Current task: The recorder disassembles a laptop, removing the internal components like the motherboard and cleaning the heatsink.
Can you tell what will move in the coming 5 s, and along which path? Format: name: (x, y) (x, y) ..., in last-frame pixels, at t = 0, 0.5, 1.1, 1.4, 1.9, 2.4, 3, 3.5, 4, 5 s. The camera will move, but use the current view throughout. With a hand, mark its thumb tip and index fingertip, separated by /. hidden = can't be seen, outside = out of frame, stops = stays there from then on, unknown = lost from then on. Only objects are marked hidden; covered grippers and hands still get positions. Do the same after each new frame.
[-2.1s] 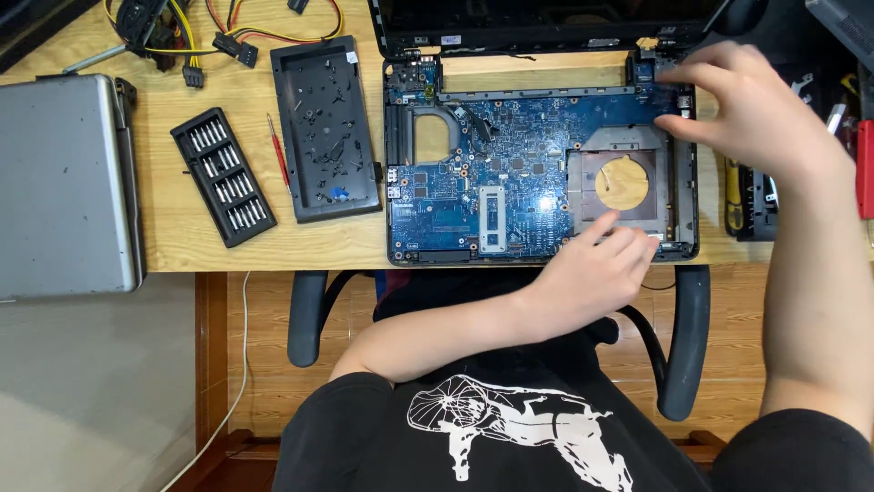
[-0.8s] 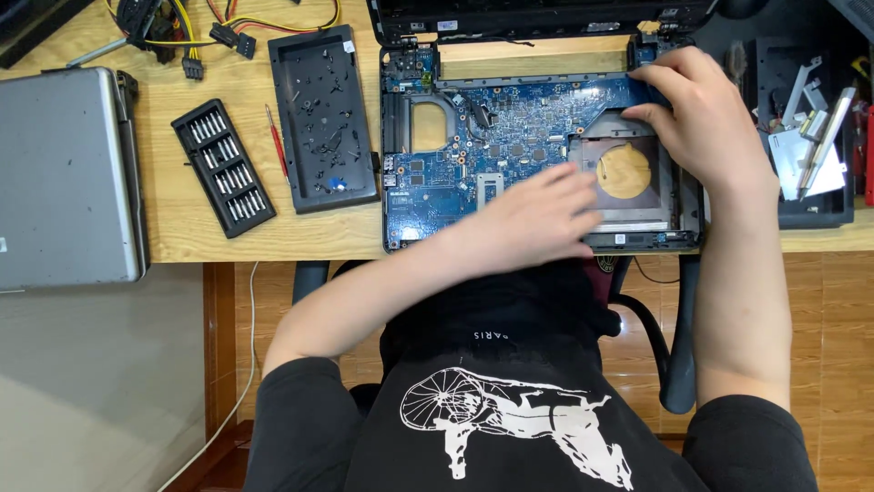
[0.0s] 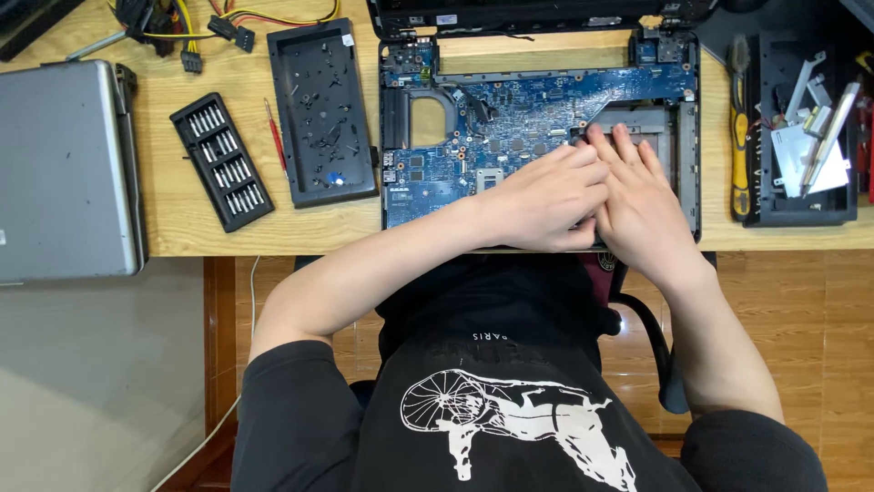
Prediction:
blue laptop motherboard: (508, 142) (511, 148) (517, 146) (513, 140) (516, 138) (522, 140) (524, 140) (526, 140) (528, 139) (548, 129)
left hand: (590, 223)/(583, 208) (573, 262)/(584, 223) (556, 247)/(578, 211) (552, 240)/(574, 205) (547, 232)/(569, 197) (550, 235)/(574, 200) (552, 237)/(578, 201) (553, 239)/(580, 204) (552, 238)/(579, 204) (553, 245)/(579, 211)
right hand: (596, 188)/(585, 144) (595, 196)/(588, 147) (578, 176)/(581, 149) (598, 159)/(591, 134) (605, 147)/(600, 115) (596, 138)/(586, 154) (591, 136)/(583, 143) (590, 136)/(578, 140) (592, 140)/(579, 138) (626, 132)/(618, 114)

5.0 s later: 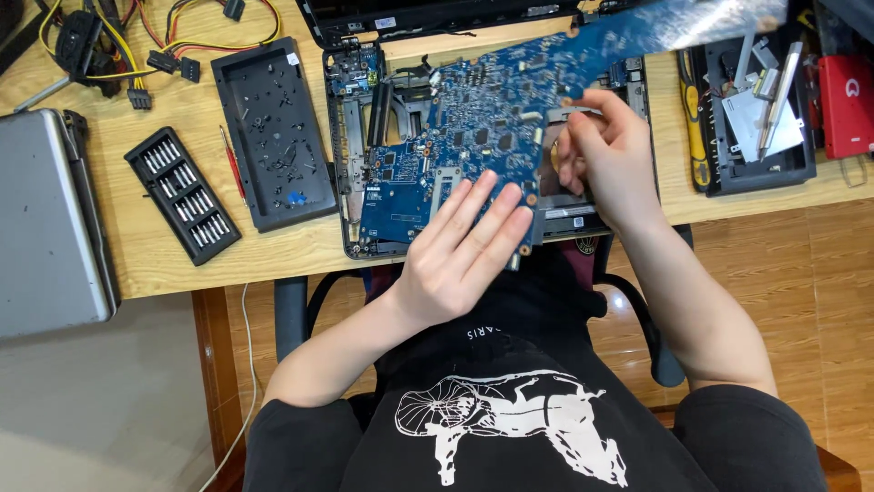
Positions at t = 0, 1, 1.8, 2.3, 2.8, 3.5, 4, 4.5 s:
blue laptop motherboard: (494, 126) (508, 111) (649, 55) (793, 72) (784, 166) (611, 154) (591, 219) (559, 164)
open black laptop chassis: (490, 134) (490, 134) (490, 134) (463, 115) (458, 114) (452, 109) stops
black tray of screws: (275, 135) (275, 135) (275, 135) (275, 135) (265, 145) stops
green RAM stick: hidden hidden hidden hidden hidden hidden (588, 135) (549, 61)
left hand: (506, 239)/(523, 203) (521, 220)/(549, 188) (508, 232)/(503, 196) (485, 222)/(482, 202) (477, 219)/(474, 200) (466, 227)/(462, 191) (456, 273)/(455, 276) (446, 254)/(451, 261)
right hand: (574, 118)/(566, 102) (560, 135)/(548, 91) (723, 95)/(695, 74) outside/(848, 85) outside/(864, 182) (699, 193)/(691, 143) (660, 180)/(635, 120) (663, 193)/(663, 128)

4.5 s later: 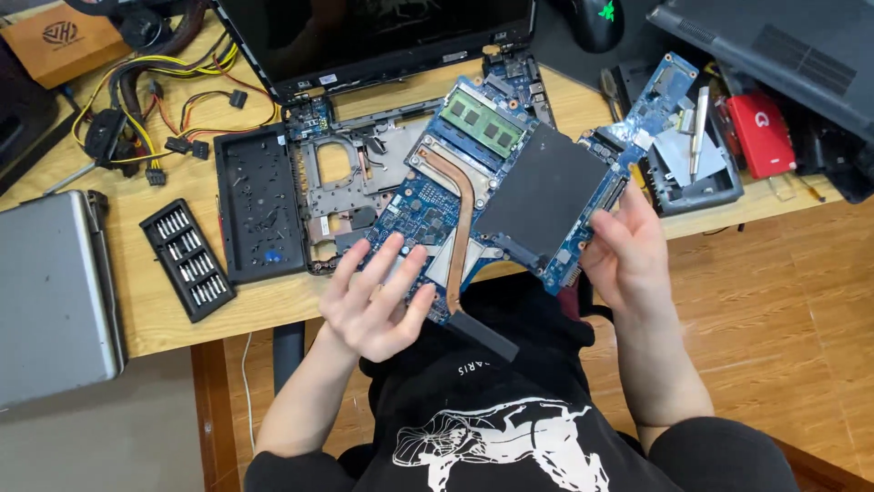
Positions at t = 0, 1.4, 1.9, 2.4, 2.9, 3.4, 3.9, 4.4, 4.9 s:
blue laptop motherboard: (505, 198) (399, 142) (457, 165) (486, 147) (299, 220) (398, 200) (440, 206) (454, 201) (437, 203)
green RAM stick: (482, 122) hidden hidden hidden (427, 239) (384, 280) (417, 265) (443, 252) (421, 251)
left hand: (418, 282)/(422, 286) (357, 237)/(342, 210) (376, 235)/(374, 208) (364, 218)/(337, 175) (424, 317)/(360, 224) (351, 240)/(359, 218) (401, 225)/(393, 243) (422, 220)/(413, 210) (445, 254)/(444, 243)
right hand: (598, 213)/(593, 162) (553, 215)/(551, 168) (538, 232)/(530, 208) (580, 211)/(567, 192) (484, 264)/(476, 232) (521, 229)/(543, 181) (549, 196)/(561, 165) (573, 188)/(586, 162) (695, 164)/(704, 158)

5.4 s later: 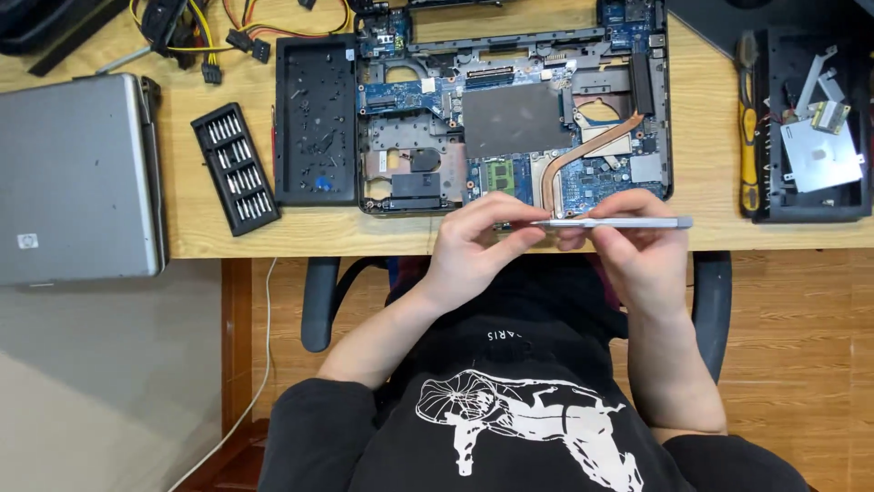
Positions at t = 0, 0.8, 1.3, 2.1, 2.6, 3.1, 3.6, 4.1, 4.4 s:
silver precision screwdriver: (608, 223) (582, 223) (610, 249) (572, 168) (588, 218) (610, 201) (611, 191) (606, 191) (590, 173)
left hand: (539, 239)/(544, 214) (522, 229)/(523, 217) (526, 242)/(532, 230) (513, 240)/(493, 162) (510, 240)/(496, 153) (514, 238)/(496, 147) (518, 227)/(506, 156) (521, 225)/(509, 155) (519, 233)/(504, 145)
right hand: (602, 226)/(604, 210) (622, 220)/(609, 213) (585, 235)/(581, 224) (533, 171)/(533, 168) (545, 218)/(550, 228) (566, 200)/(563, 212) (575, 179)/(566, 193) (569, 178)/(563, 192) (563, 175)/(568, 201)

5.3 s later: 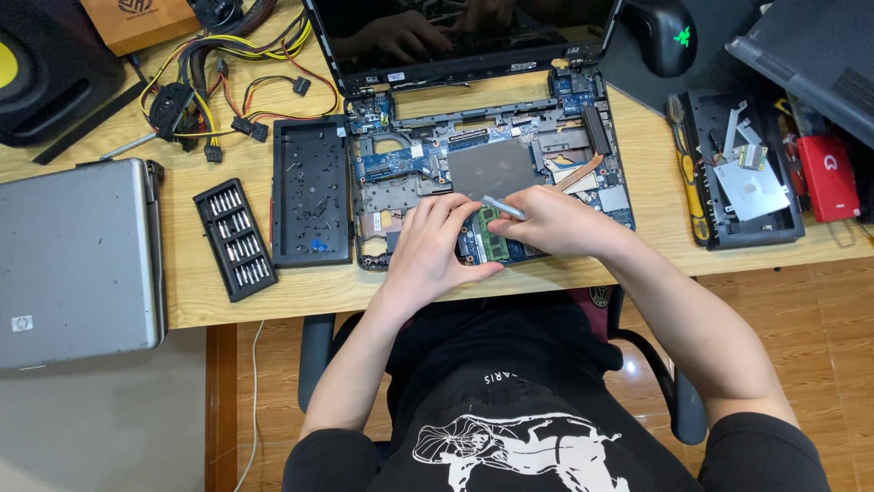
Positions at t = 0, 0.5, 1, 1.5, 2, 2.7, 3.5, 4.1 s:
silver precision screwdriver: (508, 209) (516, 204) (517, 211) (514, 210) (554, 205) (832, 188) (556, 199) (549, 204)
green RAM stick: (492, 234) (493, 234) (494, 235) (490, 237) (524, 219) (796, 172) (773, 176) (773, 176)
right hand: (493, 230)/(511, 231) (496, 232)/(516, 236) (498, 234)/(521, 248) (498, 243)/(517, 254) (543, 217)/(551, 227) (807, 168)/(783, 192) (529, 205)/(523, 204) (519, 211)/(511, 210)

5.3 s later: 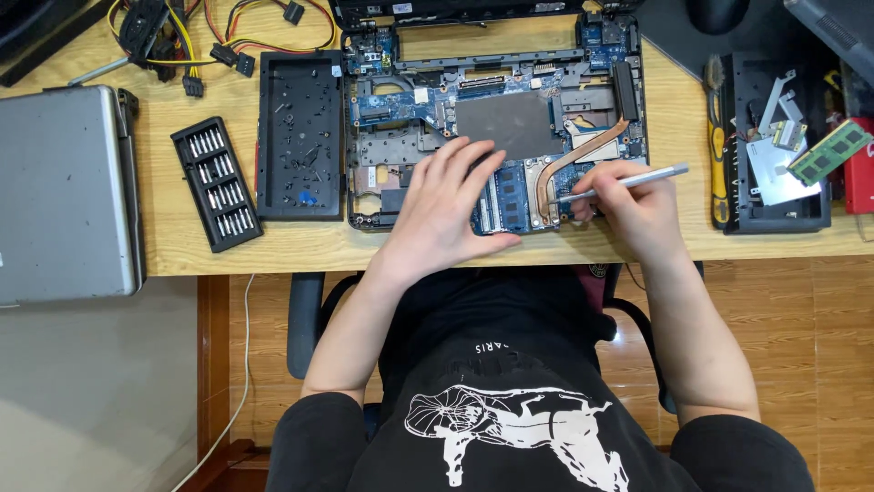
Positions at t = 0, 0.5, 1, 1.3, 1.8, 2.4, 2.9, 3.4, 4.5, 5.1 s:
silver precision screwdriver: (621, 184) (650, 185) (725, 181) (773, 179) (593, 238) (549, 251) (562, 251) (674, 182) (651, 138) (651, 153)
blue RAM stick: (509, 197) (541, 194) (794, 146) (792, 148) (788, 154) (788, 154) (788, 154) (788, 154) hidden hidden
left hand: (512, 240)/(497, 158) (550, 239)/(541, 155) (510, 220)/(503, 152) (521, 226)/(515, 171) (523, 245)/(522, 228) (501, 246)/(517, 231) (505, 240)/(524, 233) (549, 229)/(553, 209) stops
right hand: (596, 183)/(579, 194) (613, 184)/(593, 198) (824, 139)/(815, 176) (762, 155)/(718, 160) (603, 244)/(593, 228) (578, 248)/(581, 235) (585, 248)/(571, 240) (678, 177)/(681, 165) (652, 141)/(658, 119) (654, 158)/(665, 141)

